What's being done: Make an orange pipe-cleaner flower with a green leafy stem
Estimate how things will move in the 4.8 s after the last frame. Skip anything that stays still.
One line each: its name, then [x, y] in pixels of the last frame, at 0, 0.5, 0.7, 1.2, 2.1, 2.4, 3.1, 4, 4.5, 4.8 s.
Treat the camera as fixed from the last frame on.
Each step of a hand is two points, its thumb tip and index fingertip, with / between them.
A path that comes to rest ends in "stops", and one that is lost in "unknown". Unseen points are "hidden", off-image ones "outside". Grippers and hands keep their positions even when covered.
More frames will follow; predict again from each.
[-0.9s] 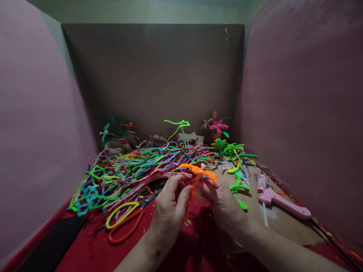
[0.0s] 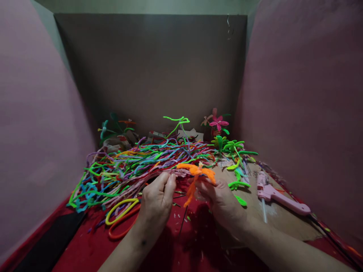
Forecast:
left hand: [174, 177]/[175, 188] [195, 190]/[197, 191] [192, 187]/[196, 188] [197, 185]/[197, 188] [195, 193]/[197, 204] [199, 194]/[197, 195] [195, 185]/[193, 196] [191, 189]/[195, 200] [198, 194]/[196, 190] [191, 192]/[195, 195]
right hand: [199, 182]/[194, 183] [200, 180]/[194, 182] [199, 180]/[193, 175] [198, 181]/[189, 177] [201, 180]/[195, 184] [200, 180]/[197, 187] [197, 181]/[190, 178] [200, 182]/[199, 187] [201, 180]/[196, 187] [197, 182]/[189, 182]

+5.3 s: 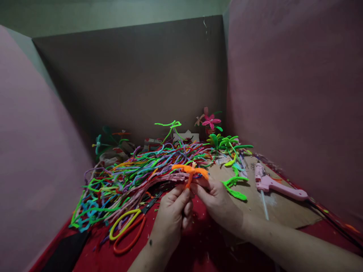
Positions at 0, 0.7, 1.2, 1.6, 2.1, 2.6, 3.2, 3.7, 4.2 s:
orange pipe-cleaner flower: [192, 171] [194, 176] [194, 179] [189, 183] [189, 182] [191, 181] [196, 173] [199, 171] [194, 169]
left hand: [191, 187]/[190, 196] [191, 195]/[192, 197] [183, 194]/[186, 186] [186, 199]/[185, 212] [196, 201]/[194, 194] [172, 183]/[175, 199] [176, 183]/[179, 189] [194, 196]/[197, 201] [194, 189]/[195, 198]
right hand: [191, 185]/[184, 186] [192, 187]/[191, 198] [192, 190]/[191, 200] [194, 192]/[195, 198] [195, 195]/[198, 202] [194, 191]/[195, 199] [193, 188]/[188, 191] [192, 185]/[189, 188] [193, 183]/[190, 189]

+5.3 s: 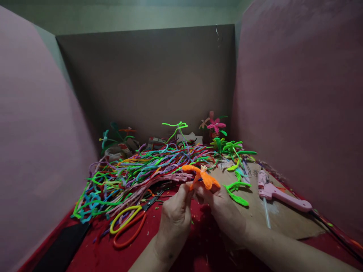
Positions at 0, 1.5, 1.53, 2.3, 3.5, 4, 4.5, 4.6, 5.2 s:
orange pipe-cleaner flower: [201, 175] [199, 173] [197, 172] [198, 176] [200, 175] [198, 182] [197, 182] [197, 182] [193, 188]
left hand: [190, 194]/[197, 192] [193, 190]/[193, 197] [194, 190]/[193, 195] [196, 194]/[197, 203] [193, 199]/[196, 208] [191, 200]/[196, 194] [181, 188]/[183, 196] [182, 190]/[183, 202] [196, 203]/[197, 203]
right hand: [195, 187]/[194, 192] [193, 189]/[185, 186] [194, 188]/[185, 185] [193, 190]/[187, 189] [195, 187]/[190, 183] [201, 191]/[203, 201] [202, 191]/[205, 203] [201, 191]/[204, 203] [200, 198]/[202, 206]

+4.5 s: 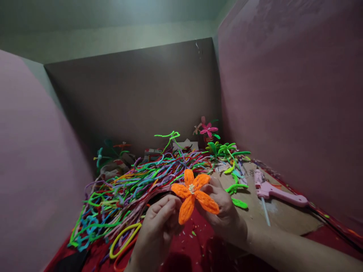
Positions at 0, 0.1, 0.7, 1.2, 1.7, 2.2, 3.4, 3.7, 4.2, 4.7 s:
orange pipe-cleaner flower: [192, 192] [192, 192] [189, 199] [189, 199] [190, 195] [196, 180] [192, 180] [193, 184] [198, 185] [195, 186]
left hand: [177, 201]/[180, 209] [177, 203]/[180, 215] [191, 215]/[193, 214] [190, 216]/[193, 213] [176, 208]/[186, 217] [197, 209]/[194, 200] [189, 201]/[191, 213] [187, 205]/[191, 216] [193, 211]/[190, 205] [186, 207]/[188, 216]
right hand: [197, 201]/[201, 213] [197, 201]/[201, 213] [196, 209]/[199, 216] [196, 209]/[199, 219] [195, 204]/[197, 215] [194, 193]/[194, 193] [191, 196]/[186, 200] [191, 200]/[187, 202] [191, 200]/[191, 202] [193, 198]/[186, 195]

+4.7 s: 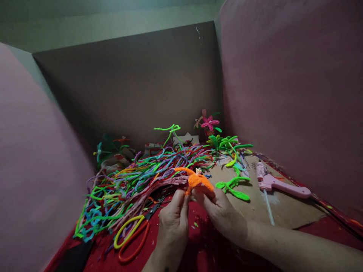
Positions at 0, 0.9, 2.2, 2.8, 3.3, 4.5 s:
orange pipe-cleaner flower: [196, 179] [195, 179] [186, 194] [189, 191] [189, 197] [194, 177]
left hand: [188, 200]/[189, 209] [194, 196]/[195, 206] [187, 209]/[184, 218] [186, 206]/[188, 214] [159, 183]/[168, 198] [184, 196]/[182, 192]
right hand: [195, 191]/[188, 187] [195, 194]/[188, 198] [199, 205]/[194, 208] [199, 205]/[195, 206] [197, 206]/[194, 209] [195, 193]/[193, 202]

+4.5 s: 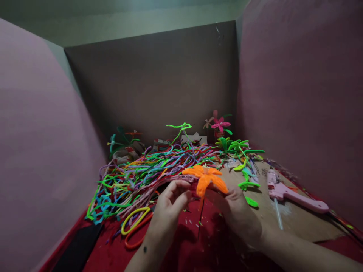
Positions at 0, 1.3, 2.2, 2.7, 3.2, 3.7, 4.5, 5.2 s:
left hand: [193, 193]/[191, 189] [200, 199]/[203, 200] [200, 196]/[202, 206] [197, 198]/[198, 199] [201, 192]/[199, 197] [200, 192]/[202, 196] [201, 198]/[201, 204] [198, 200]/[199, 210]
right hand: [205, 192]/[202, 200] [200, 194]/[190, 190] [205, 197]/[196, 198] [203, 192]/[200, 193] [202, 192]/[199, 200] [204, 189]/[190, 192] [202, 199]/[197, 202] [201, 198]/[195, 195]

